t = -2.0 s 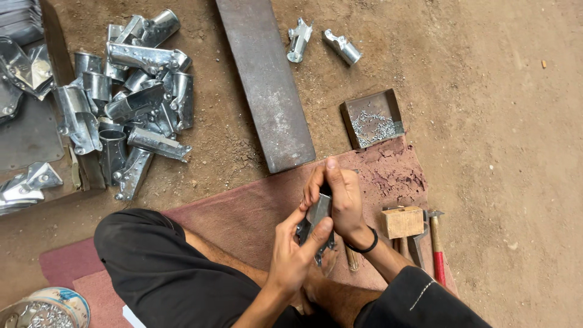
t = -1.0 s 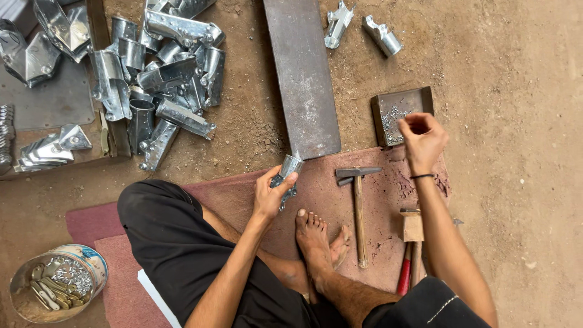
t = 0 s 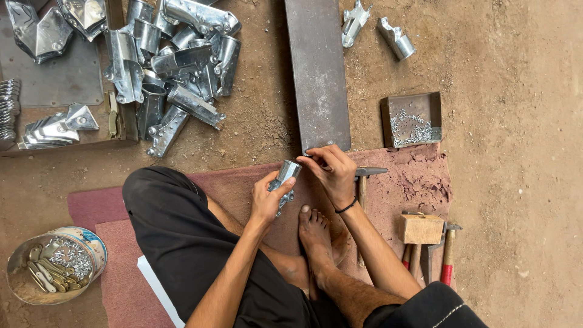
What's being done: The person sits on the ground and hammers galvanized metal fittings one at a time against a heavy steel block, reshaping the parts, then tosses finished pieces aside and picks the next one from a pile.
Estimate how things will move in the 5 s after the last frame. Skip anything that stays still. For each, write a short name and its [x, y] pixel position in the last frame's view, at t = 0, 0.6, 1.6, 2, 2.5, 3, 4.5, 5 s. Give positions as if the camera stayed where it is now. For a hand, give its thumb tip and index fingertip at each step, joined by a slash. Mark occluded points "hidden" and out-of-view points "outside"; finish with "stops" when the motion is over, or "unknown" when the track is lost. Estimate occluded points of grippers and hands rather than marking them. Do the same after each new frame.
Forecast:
wooden-handled steel hammer: [363, 191] [363, 191] [350, 197] [332, 184] [349, 197] [360, 207] [347, 197] [347, 197]
galvanized metal fitting: [285, 180] [297, 168] [298, 164] [295, 164] [297, 163] [297, 163] [298, 146] [310, 138]
left hand: [294, 180]/[292, 173] [304, 169]/[300, 160] [305, 168]/[300, 156] [305, 168]/[301, 158] [304, 168]/[300, 157] [304, 168]/[300, 157] [303, 178]/[297, 127] [306, 150]/[318, 124]
right hand: [305, 158]/[313, 151] [374, 226]/[375, 226] [355, 226]/[353, 226] [356, 229]/[354, 229] [358, 230]/[359, 225] [361, 232]/[359, 230] [353, 191]/[360, 179] [322, 148]/[327, 139]

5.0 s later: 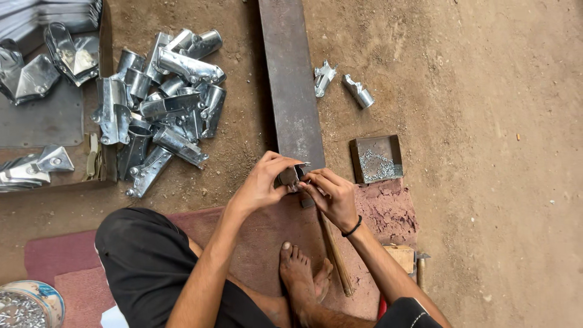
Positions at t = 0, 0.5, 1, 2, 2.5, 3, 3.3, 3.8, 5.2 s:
wooden-handled steel hammer: [332, 244] [332, 244] [332, 244] [332, 244] [332, 244] [345, 226] [325, 191] [366, 213] [345, 191]
galvanized metal fitting: [291, 176] [299, 174] [300, 175] [276, 174] [272, 174] [280, 174] [281, 174] [281, 175] [289, 174]
left hand: [287, 187]/[298, 163] [294, 188]/[298, 163] [293, 187]/[295, 167] [279, 182]/[272, 169] [278, 183]/[276, 172] [281, 182]/[276, 170] [281, 183]/[277, 170] [281, 183]/[277, 171] [284, 175]/[281, 154]
right hand: [302, 185]/[307, 176] [310, 173]/[316, 185] [316, 175]/[310, 186] [346, 172]/[345, 170] [309, 194]/[314, 185] [345, 259]/[341, 264] [340, 234]/[340, 245] [354, 241]/[346, 237] [356, 233]/[354, 238]

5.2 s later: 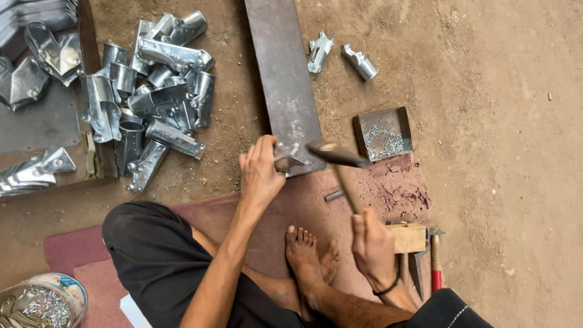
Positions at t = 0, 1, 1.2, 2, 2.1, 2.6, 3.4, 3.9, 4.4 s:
wooden-handled steel hammer: [343, 173] [359, 214] stops
galvanized metal fitting: [285, 159] [350, 47] stops
galvanized metal fitting: [158, 99] [158, 99] [166, 94] [325, 227] [323, 230] [302, 211] [279, 208] [275, 194] [274, 208]
left hand: [283, 159]/[278, 138] [160, 102]/[154, 76] [142, 119]/[136, 102] [328, 222]/[331, 213] [327, 226]/[329, 218] [310, 217]/[306, 200] [288, 204]/[286, 198] [283, 191]/[279, 184] [286, 207]/[280, 202]
right hand: [358, 216]/[357, 220] [363, 242]/[354, 256] [360, 240]/[360, 251] [352, 163]/[321, 194] [352, 168]/[324, 201] [312, 208]/[315, 200] [372, 139]/[376, 135] [388, 139]/[392, 140] [291, 182]/[291, 175]

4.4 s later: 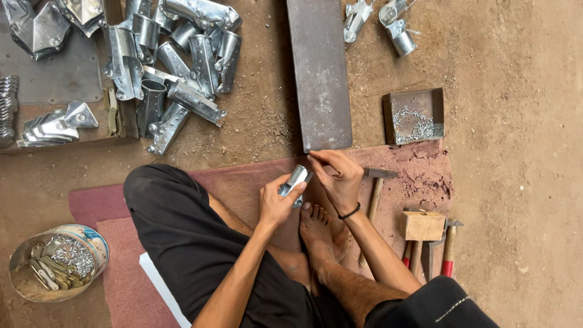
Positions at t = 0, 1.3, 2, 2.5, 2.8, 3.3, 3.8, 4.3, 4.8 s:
wooden-handled steel hammer: [375, 197] [386, 194] [361, 181] [394, 223] [395, 220] [416, 192] [490, 203] [365, 167] [362, 191]
galvanized metal fitting: [294, 183] [298, 163] [298, 162] [298, 161] [299, 161] [298, 159] [300, 157] [298, 163] [314, 124]
left hand: [304, 183]/[297, 177] [306, 163]/[301, 156] [307, 163]/[302, 155] [307, 162]/[301, 154] [306, 163]/[302, 154] [307, 163]/[301, 153] [308, 160]/[303, 149] [304, 166]/[293, 132] [316, 137]/[317, 103]
right hand: [313, 158]/[314, 150] [381, 230]/[373, 234] [370, 224]/[371, 222] [376, 237]/[374, 225] [375, 233]/[373, 220] [379, 231]/[371, 227] [427, 235]/[406, 211] [364, 202]/[365, 204] [317, 139]/[322, 119]

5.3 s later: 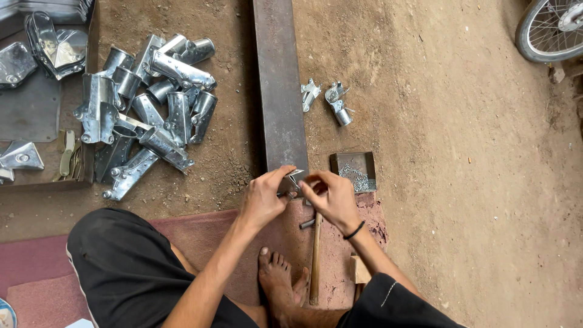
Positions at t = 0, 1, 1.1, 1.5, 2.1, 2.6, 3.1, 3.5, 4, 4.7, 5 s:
wooden-handled steel hammer: [317, 241] [317, 241] [317, 241] [317, 241] [317, 241] [321, 236] [309, 199] [322, 199] [345, 217] [317, 196] [407, 193]
galvanized metal fitting: [293, 181] [249, 186] [247, 188] [251, 189] [248, 181] [258, 184] [262, 184] [261, 184] [263, 185] [263, 183] [273, 175]
left hand: [287, 191]/[293, 166] [264, 186]/[253, 170] [259, 188]/[249, 172] [256, 191]/[255, 180] [262, 190]/[261, 176] [265, 191]/[264, 177] [266, 191]/[264, 174] [265, 192]/[263, 176] [263, 194]/[260, 171] [261, 193]/[259, 170] [281, 185]/[279, 159]
right hand: [301, 185]/[308, 178] [353, 168]/[348, 169] [344, 182]/[351, 177] [349, 181]/[350, 181] [277, 183]/[282, 177] [321, 261]/[322, 260] [323, 239]/[319, 246] [328, 240]/[320, 247] [331, 248]/[323, 251] [326, 230]/[320, 235] [363, 241]/[349, 246]

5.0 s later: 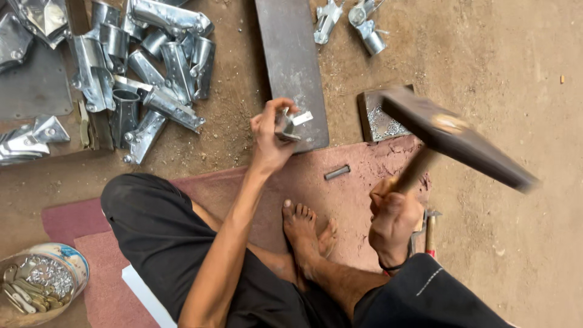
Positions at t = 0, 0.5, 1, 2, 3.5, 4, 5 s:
wooden-handled steel hammer: [437, 138] [364, 173] [357, 235] [357, 235] [357, 235] [357, 235] [362, 197]
galvanized metal fitting: [288, 126] [327, 67] [349, 42] stops
galvanized metal fitting: [173, 108] [173, 108] [178, 110] [327, 207] [277, 169] [277, 175] [277, 164]
left hand: [297, 135]/[290, 107] [353, 89]/[307, 47] [172, 119]/[156, 83] [331, 197]/[336, 184] [285, 168]/[281, 160] [284, 175]/[278, 169] [286, 165]/[281, 155]
right hand: [385, 195]/[372, 199] [368, 192]/[354, 206] [366, 213]/[372, 217] [350, 136]/[322, 160] [346, 143]/[342, 136] [287, 156]/[289, 149] [359, 212]/[374, 211]

